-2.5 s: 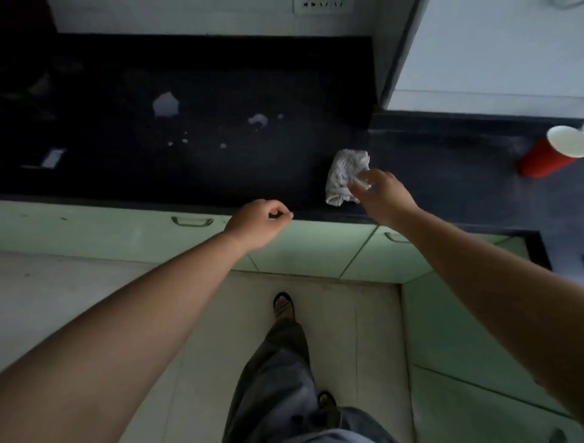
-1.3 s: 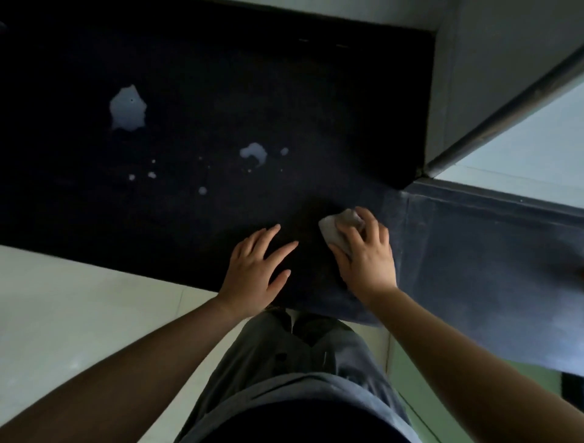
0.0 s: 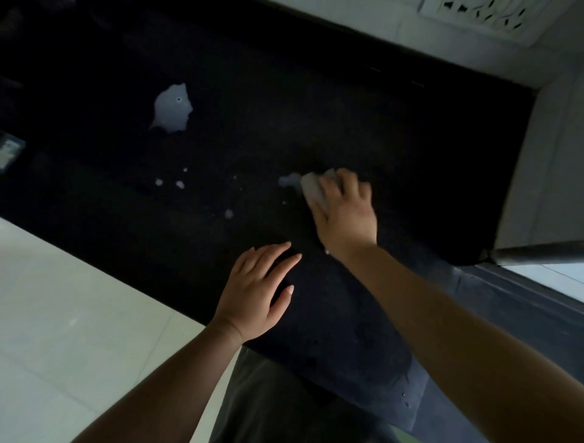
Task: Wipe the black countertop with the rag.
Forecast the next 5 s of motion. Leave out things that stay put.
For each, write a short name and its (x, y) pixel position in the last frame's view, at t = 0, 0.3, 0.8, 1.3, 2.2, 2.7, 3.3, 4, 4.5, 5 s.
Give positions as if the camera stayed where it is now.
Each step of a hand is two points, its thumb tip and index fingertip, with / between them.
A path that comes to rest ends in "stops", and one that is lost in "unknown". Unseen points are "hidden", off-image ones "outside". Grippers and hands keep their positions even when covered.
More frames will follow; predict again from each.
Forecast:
grey rag: (321, 192) (367, 188) (348, 204) (330, 191) (308, 212) (292, 232) (270, 211) (203, 224) (195, 208) (181, 181)
left hand: (290, 284)/(295, 254) (290, 284)/(296, 254) (233, 269)/(241, 248) (223, 271)/(240, 245) (223, 269)/(241, 244) (222, 269)/(240, 244) (156, 244)/(179, 223) (155, 243)/(178, 223) (132, 216)/(151, 200) (110, 154)/(118, 133)
right hand: (313, 198)/(322, 175) (358, 189)/(378, 174) (338, 207)/(360, 196) (322, 188)/(347, 179) (302, 215)/(317, 197) (284, 241)/(296, 217) (261, 204)/(288, 198) (191, 227)/(217, 210) (183, 214)/(204, 196) (169, 185)/(191, 172)

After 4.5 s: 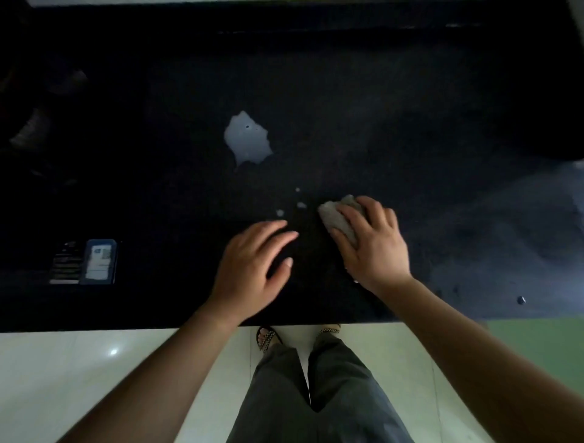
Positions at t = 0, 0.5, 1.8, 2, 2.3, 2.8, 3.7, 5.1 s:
grey rag: (340, 218) (309, 201) (261, 113) (291, 140) (254, 116) (232, 102) (274, 131) (368, 113)
left hand: (287, 255)/(291, 232) (215, 210)/(206, 187) (215, 210)/(206, 188) (216, 210)/(208, 188) (215, 210)/(208, 188) (172, 157)/(165, 133) (173, 161)/(168, 140) (303, 130)/(293, 110)
right hand: (334, 229)/(339, 204) (301, 209)/(309, 189) (253, 113)/(265, 98) (284, 144)/(292, 125) (245, 112)/(255, 98) (224, 97)/(238, 86) (267, 131)/(283, 119) (369, 120)/(369, 108)

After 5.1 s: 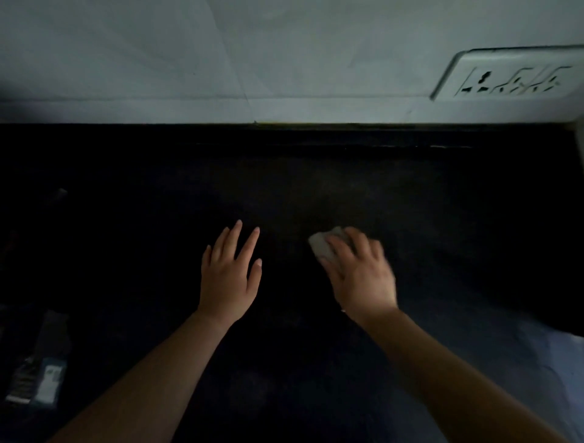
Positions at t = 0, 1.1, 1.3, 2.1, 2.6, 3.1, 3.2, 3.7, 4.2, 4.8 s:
grey rag: (328, 248) (210, 231) (216, 276) (199, 274) (150, 309) (129, 326) (156, 346) (169, 346) (169, 303) (212, 394)
left hand: (258, 260)/(254, 231) (135, 300)/(134, 273) (132, 303)/(134, 274) (103, 321)/(114, 291) (89, 328)/(96, 298) (94, 331)/(100, 300) (97, 342)/(103, 310) (135, 388)/(133, 353) (135, 386)/(132, 353) (141, 420)/(137, 381)
right hand: (325, 258)/(331, 239) (204, 238)/(215, 218) (212, 288)/(221, 265) (189, 277)/(209, 257) (140, 318)/(159, 296) (121, 340)/(136, 314) (146, 361)/(163, 334) (168, 359)/(173, 331) (161, 314)/(173, 288) (207, 414)/(216, 378)

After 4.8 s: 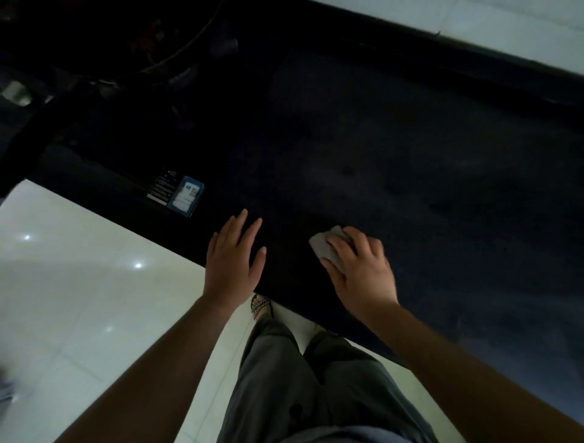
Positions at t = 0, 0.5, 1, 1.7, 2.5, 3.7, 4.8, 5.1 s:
grey rag: (329, 248) (311, 227) (316, 279) (87, 399) outside outside outside outside
left hand: (263, 247)/(258, 221) (265, 260)/(260, 233) (249, 285)/(243, 252) outside outside outside outside outside
right hand: (325, 259)/(332, 239) (306, 240)/(314, 220) (310, 272)/(311, 248) (74, 387)/(72, 376) outside outside outside outside

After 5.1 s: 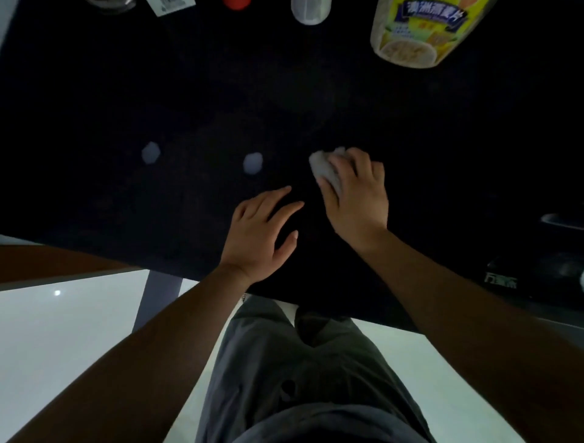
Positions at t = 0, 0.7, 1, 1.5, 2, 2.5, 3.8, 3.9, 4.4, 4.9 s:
grey rag: (328, 171) (330, 182) (311, 122) (302, 96) (313, 110) (302, 163) (238, 124) (210, 99) (232, 105) (184, 130)
left hand: (294, 231)/(297, 202) (239, 220)/(236, 198) (223, 218)/(215, 190) (221, 218)/(211, 190) (222, 218)/(212, 190) (222, 218)/(212, 191) (103, 169)/(114, 143) stops
right hand: (321, 180)/(331, 160) (324, 184)/(331, 160) (303, 118)/(321, 104) (295, 94)/(309, 79) (307, 107)/(320, 94) (294, 165)/(302, 147) (233, 120)/(255, 114) (204, 98)/(225, 89) (224, 97)/(248, 90) (178, 135)/(186, 119)

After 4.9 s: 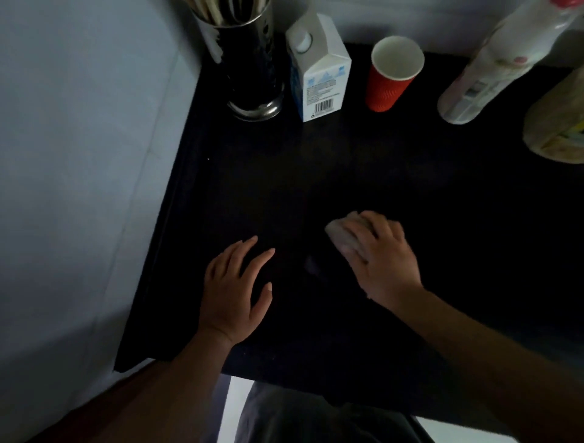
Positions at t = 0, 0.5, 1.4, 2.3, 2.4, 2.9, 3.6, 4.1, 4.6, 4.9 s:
grey rag: (348, 237) (301, 231) (270, 197) (261, 280) (305, 296) (273, 308) (449, 342) (470, 279) (429, 191) (465, 265)
left hand: (267, 283)/(269, 250) (267, 283)/(267, 248) (222, 296)/(214, 265) (220, 297)/(213, 266) (219, 299)/(212, 267) (231, 330)/(227, 297) (373, 320)/(374, 287) (406, 299)/(400, 265) stops
right hand: (347, 246)/(343, 222) (301, 242)/(297, 219) (266, 200)/(275, 183) (258, 294)/(260, 271) (301, 305)/(304, 280) (267, 321)/(277, 298) (446, 347)/(458, 324) (468, 288)/(471, 268) (430, 193)/(431, 179) (466, 272)/(463, 253)

